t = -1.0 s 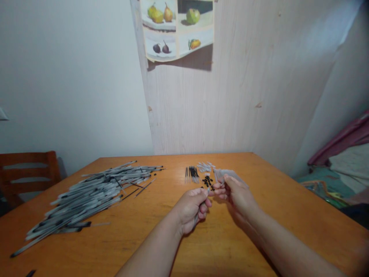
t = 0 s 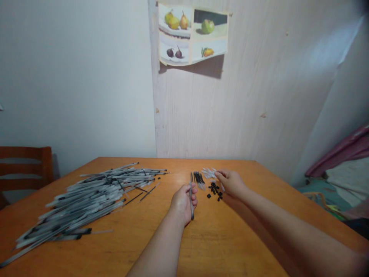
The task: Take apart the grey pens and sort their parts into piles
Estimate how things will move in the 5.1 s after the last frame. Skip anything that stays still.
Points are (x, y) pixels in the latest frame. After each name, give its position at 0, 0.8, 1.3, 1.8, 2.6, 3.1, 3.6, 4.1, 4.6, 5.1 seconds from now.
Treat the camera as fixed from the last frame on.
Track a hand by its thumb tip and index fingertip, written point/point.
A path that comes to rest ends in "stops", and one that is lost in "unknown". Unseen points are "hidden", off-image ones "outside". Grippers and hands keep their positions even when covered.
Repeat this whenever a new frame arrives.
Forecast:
grey pen with translucent barrel: (191, 202) (192, 202) (192, 203) (192, 202) (199, 193) (198, 187) stops
clear pen cap: (218, 173) (207, 171) hidden hidden hidden hidden hidden hidden hidden hidden
small black pen end piece: (193, 218) (194, 218) (193, 218) (194, 217) hidden hidden (209, 197) stops
left hand: (191, 187)/(194, 185) (191, 187)/(194, 185) (191, 186)/(193, 185) (191, 186)/(192, 184) (196, 184)/(198, 182) stops
right hand: (215, 173)/(215, 178) (205, 172)/(206, 171) (206, 171)/(206, 171) unknown

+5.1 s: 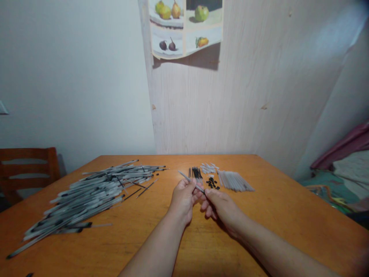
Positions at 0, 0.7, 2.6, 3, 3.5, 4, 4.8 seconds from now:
grey pen with translucent barrel: (192, 182) (192, 183) (180, 183) (181, 184) (181, 183) (181, 184) (185, 183)
small black pen end piece: (205, 193) (205, 192) (221, 185) (221, 187) (221, 188) hidden hidden
left hand: (195, 179)/(193, 184) (195, 179)/(193, 184) (182, 180)/(183, 183) (183, 180)/(184, 183) (183, 180)/(184, 182) (184, 179)/(185, 183) (189, 178)/(189, 183)
right hand: (206, 189)/(203, 200) (203, 192)/(205, 200) (221, 184)/(222, 188) (223, 186)/(223, 188) (222, 189)/(223, 192) (223, 185)/(222, 187) (208, 196)/(209, 202)

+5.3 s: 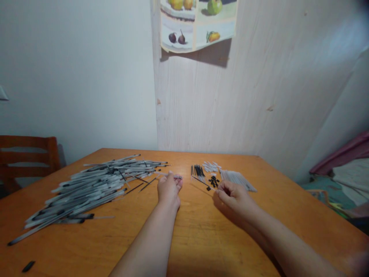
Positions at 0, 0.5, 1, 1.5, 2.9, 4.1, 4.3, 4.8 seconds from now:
grey pen with translucent barrel: (168, 175) (171, 175) (172, 174) (173, 175) (247, 173) (247, 181) stops
black ink refill: (202, 182) (209, 175) (204, 172) (202, 171) hidden hidden hidden hidden
left hand: (173, 170)/(173, 176) (179, 169)/(179, 176) (180, 171)/(180, 177) (180, 172)/(182, 177) (198, 177)/(197, 180) stops
right hand: (219, 192)/(222, 197) (219, 183)/(221, 188) (211, 176)/(213, 179) (207, 177)/(209, 181) (251, 183)/(254, 190) (251, 187)/(253, 193) (251, 187)/(253, 193) (250, 182)/(252, 191)

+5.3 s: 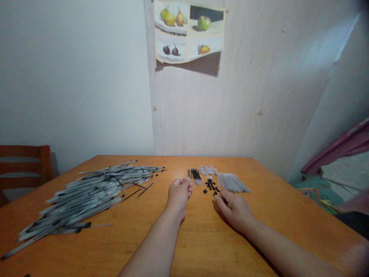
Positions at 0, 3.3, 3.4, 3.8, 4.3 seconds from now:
left hand: (190, 179)/(189, 183) (124, 196)/(122, 198) (125, 194)/(124, 197) (122, 187)/(123, 191) (59, 222)/(62, 223)

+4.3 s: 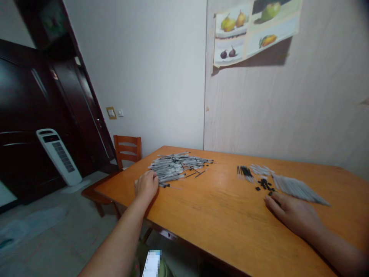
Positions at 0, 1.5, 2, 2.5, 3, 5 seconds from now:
grey pen with translucent barrel: hidden hidden (191, 170) (231, 168) (244, 178) (251, 182)
small black pen end piece: hidden hidden hidden (239, 181) (253, 194) hidden
left hand: (156, 177)/(156, 178) (153, 183)/(153, 183) (194, 172)/(194, 170) (233, 167)/(233, 166) (246, 177)/(245, 177) (260, 184)/(255, 181)

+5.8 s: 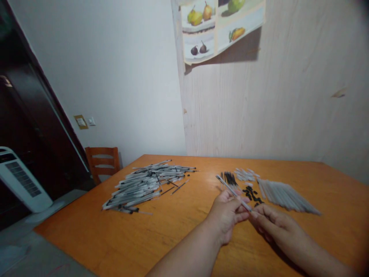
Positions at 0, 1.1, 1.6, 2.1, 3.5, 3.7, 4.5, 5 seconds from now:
grey pen with translucent barrel: (235, 194) (233, 196) (233, 194) (230, 193) (221, 188) (219, 188) (214, 186) (214, 186)
small black pen end piece: hidden hidden hidden (252, 211) (254, 208) (254, 209) (255, 192) (254, 190)
left hand: (244, 198)/(240, 196) (243, 196)/(243, 200) (242, 196)/(240, 197) (241, 193)/(238, 198) (230, 185)/(229, 194) (226, 183)/(227, 193) (220, 181)/(223, 189) (220, 181)/(223, 189)
right hand: (253, 213)/(260, 228) (252, 218)/(256, 226) (252, 215)/(257, 226) (250, 213)/(254, 219) (254, 213)/(257, 218) (254, 213)/(257, 218) (258, 194)/(256, 195) (256, 192)/(255, 191)

